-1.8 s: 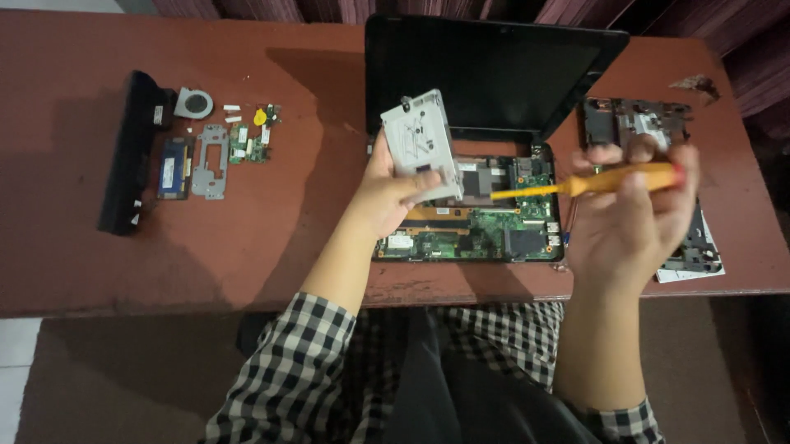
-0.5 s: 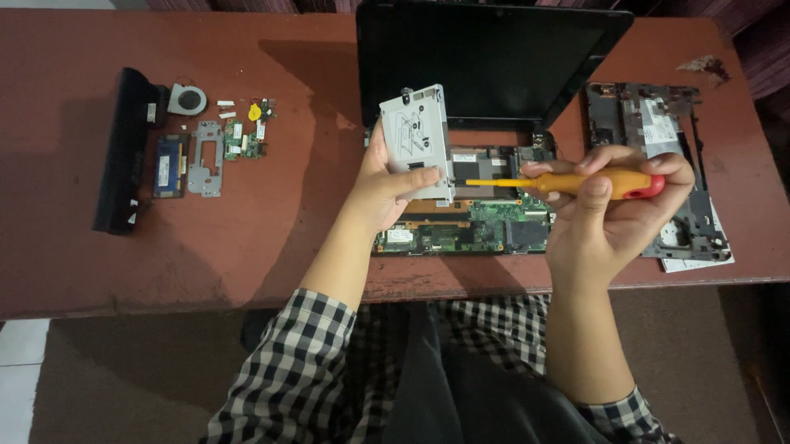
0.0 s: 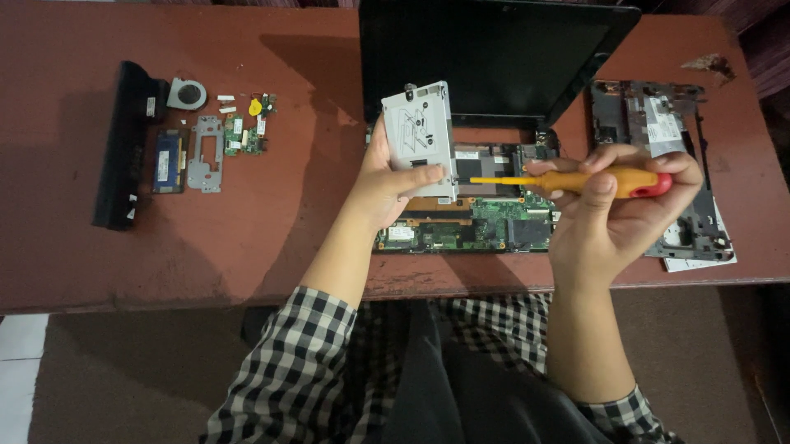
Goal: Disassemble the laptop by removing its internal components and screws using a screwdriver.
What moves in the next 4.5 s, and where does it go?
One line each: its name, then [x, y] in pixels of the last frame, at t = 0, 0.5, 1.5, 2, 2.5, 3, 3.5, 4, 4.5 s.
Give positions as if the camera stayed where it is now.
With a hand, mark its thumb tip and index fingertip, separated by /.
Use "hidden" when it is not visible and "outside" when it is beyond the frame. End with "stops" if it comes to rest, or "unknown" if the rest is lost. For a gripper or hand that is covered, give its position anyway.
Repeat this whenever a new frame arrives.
yellow screwdriver with red cap: [568, 181] [565, 181] [528, 153] [529, 163] stops
silver hard drive caddy: [420, 141] [418, 140] [405, 128] [406, 132] [405, 129] [406, 133] stops
left hand: [439, 175]/[409, 105] [435, 173]/[407, 105] [441, 157]/[381, 96] [436, 162]/[385, 96] stops
right hand: [605, 167]/[649, 168] [610, 170]/[646, 168] [590, 141]/[572, 136] [581, 148]/[573, 137] [574, 155]/[577, 133] [580, 147]/[569, 143] [565, 153]/[566, 137] [562, 155]/[571, 144] [575, 152]/[569, 148]

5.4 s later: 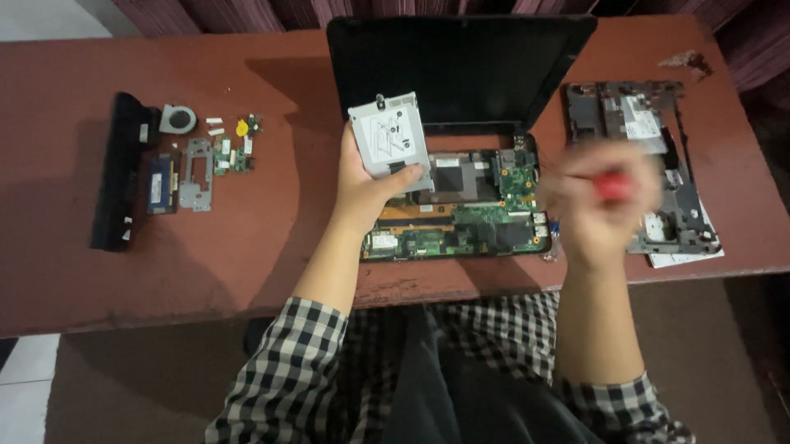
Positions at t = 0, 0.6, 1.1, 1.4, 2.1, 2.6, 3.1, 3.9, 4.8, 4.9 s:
yellow screwdriver with red cap: [611, 187] [466, 182] [473, 190] [540, 224] [504, 253] [504, 250] [504, 253] [521, 253] [516, 250] [512, 261]
silver hard drive caddy: [390, 144] [399, 149] [384, 147] [288, 113] [247, 51] [250, 47] [261, 60] [248, 49] stops
left hand: [423, 171]/[371, 112] [426, 181]/[371, 116] [405, 184]/[357, 125] [310, 121]/[258, 90] [246, 52]/[242, 21] [240, 43]/[244, 13] [251, 41]/[250, 10] [432, 182]/[441, 188] [460, 175]/[460, 166] [457, 166]/[456, 159]
right hand: [547, 178]/[558, 172] [434, 194]/[434, 185] [457, 196]/[454, 187] [517, 211]/[522, 211] [449, 290]/[458, 289] [447, 284]/[455, 284] [445, 286]/[452, 280] [467, 289]/[471, 285] [462, 285]/[468, 278] [473, 273]/[482, 268]

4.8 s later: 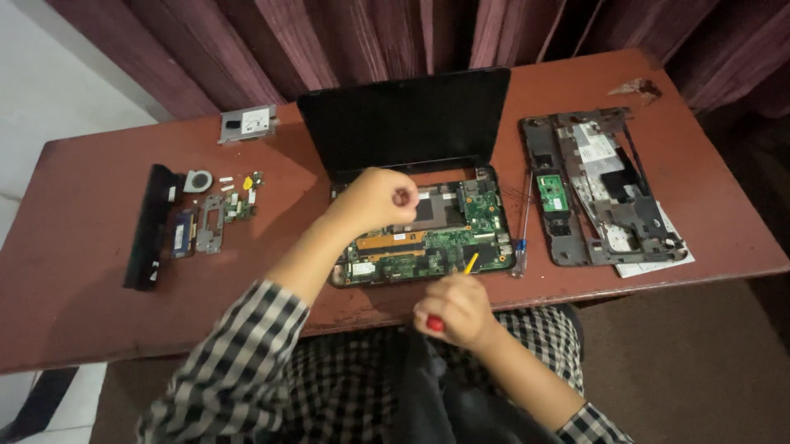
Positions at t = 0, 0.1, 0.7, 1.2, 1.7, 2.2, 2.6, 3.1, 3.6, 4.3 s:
yellow screwdriver with red cap: [463, 276] [460, 287] [389, 255] [530, 271] [528, 281] stops
left hand: [413, 213]/[414, 206] [403, 206]/[404, 199] [360, 232]/[360, 235] [301, 201]/[293, 183] [205, 118]/[208, 131] [236, 110]/[236, 138] [270, 132]/[260, 144] [267, 137]/[256, 147] [247, 139]/[251, 143] [229, 185]/[235, 189]
right hand: [416, 312]/[420, 305] [425, 300]/[434, 295] [370, 249]/[367, 244] [530, 244]/[518, 245] [519, 261]/[509, 262] [512, 267]/[507, 271] stops

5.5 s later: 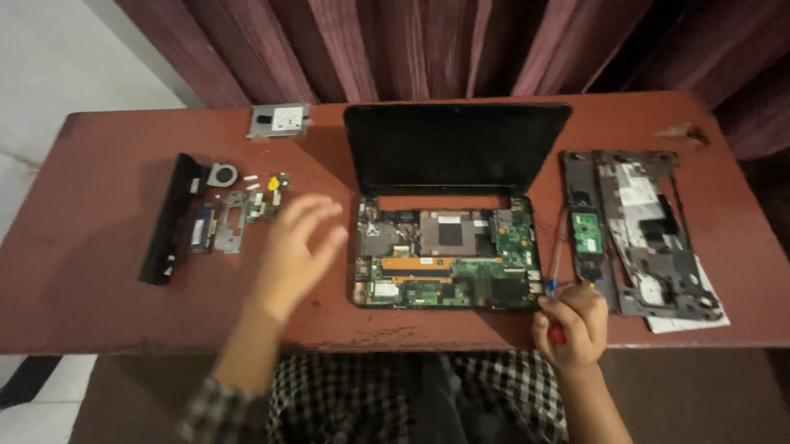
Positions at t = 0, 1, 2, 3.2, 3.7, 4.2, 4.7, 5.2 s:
yellow screwdriver with red cap: [558, 331] [582, 321] [590, 311] [675, 257] [691, 198] [670, 195] [675, 174] hidden
left hand: [339, 228]/[339, 208] [405, 327]/[385, 221] [420, 304]/[398, 213] [419, 296]/[387, 216] [409, 283]/[383, 208] [417, 270]/[403, 240] [447, 305]/[413, 235] [457, 296]/[423, 229]
right hand: [541, 316]/[542, 301] [568, 299]/[586, 303] [578, 292]/[582, 293] [632, 234]/[640, 227] [663, 181]/[682, 178] [648, 178]/[679, 182] [661, 171]/[681, 167] unknown

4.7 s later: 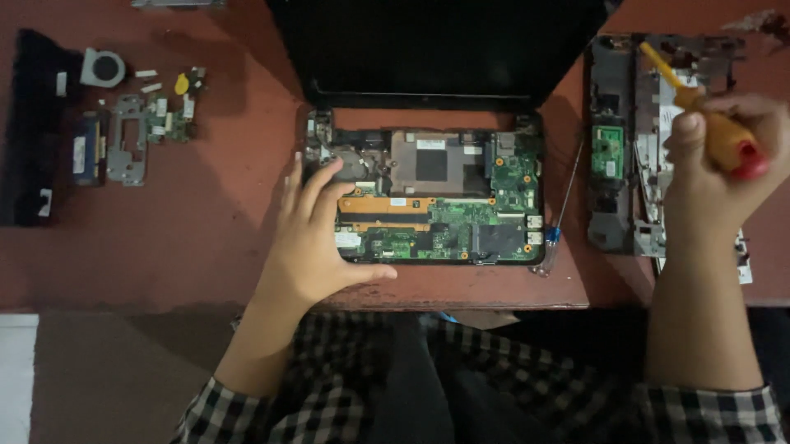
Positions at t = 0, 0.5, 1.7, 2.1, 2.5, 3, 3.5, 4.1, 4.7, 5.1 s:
yellow screwdriver with red cap: [706, 121] hidden [779, 111] outside outside [531, 176] [506, 185] [497, 196] [473, 178] [464, 182]
left hand: [394, 274]/[355, 187] [406, 265]/[367, 179] [715, 170]/[695, 138] unknown

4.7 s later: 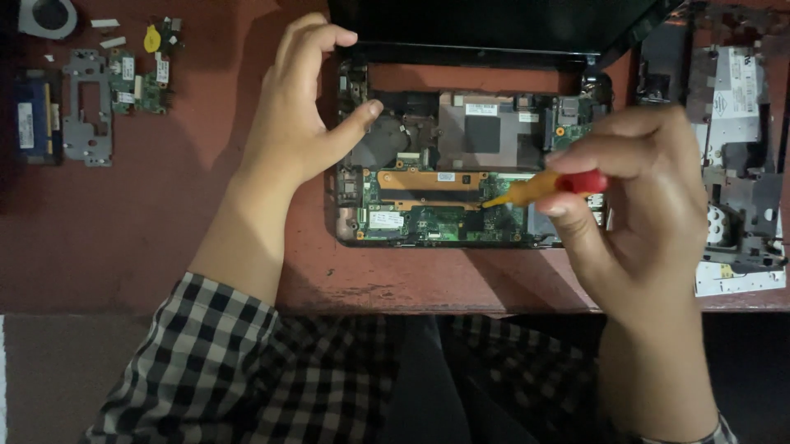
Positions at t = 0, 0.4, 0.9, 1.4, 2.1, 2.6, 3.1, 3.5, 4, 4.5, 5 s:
yellow screwdriver with red cap: [541, 187] [534, 195] [536, 191] [548, 179] [545, 187] [539, 189] [541, 180] [542, 178] [547, 172] [622, 159] [624, 165]
left hand: [372, 106]/[352, 42] [373, 103]/[351, 43] [372, 107]/[351, 44] [406, 176]/[380, 51] [404, 188]/[388, 54] [404, 189]/[388, 53] [400, 189]/[386, 55] [400, 186]/[384, 52] [400, 181]/[384, 49] [472, 217]/[458, 156] [452, 191]/[451, 187]
right hand: [549, 194]/[557, 154] [552, 203]/[550, 175] [547, 195]/[551, 171] [569, 176]/[567, 138] [578, 188]/[564, 163] [554, 188]/[548, 159] [580, 185]/[563, 141] [575, 183]/[558, 140] [567, 179]/[574, 123] [657, 165]/[700, 111] [671, 165]/[720, 131]

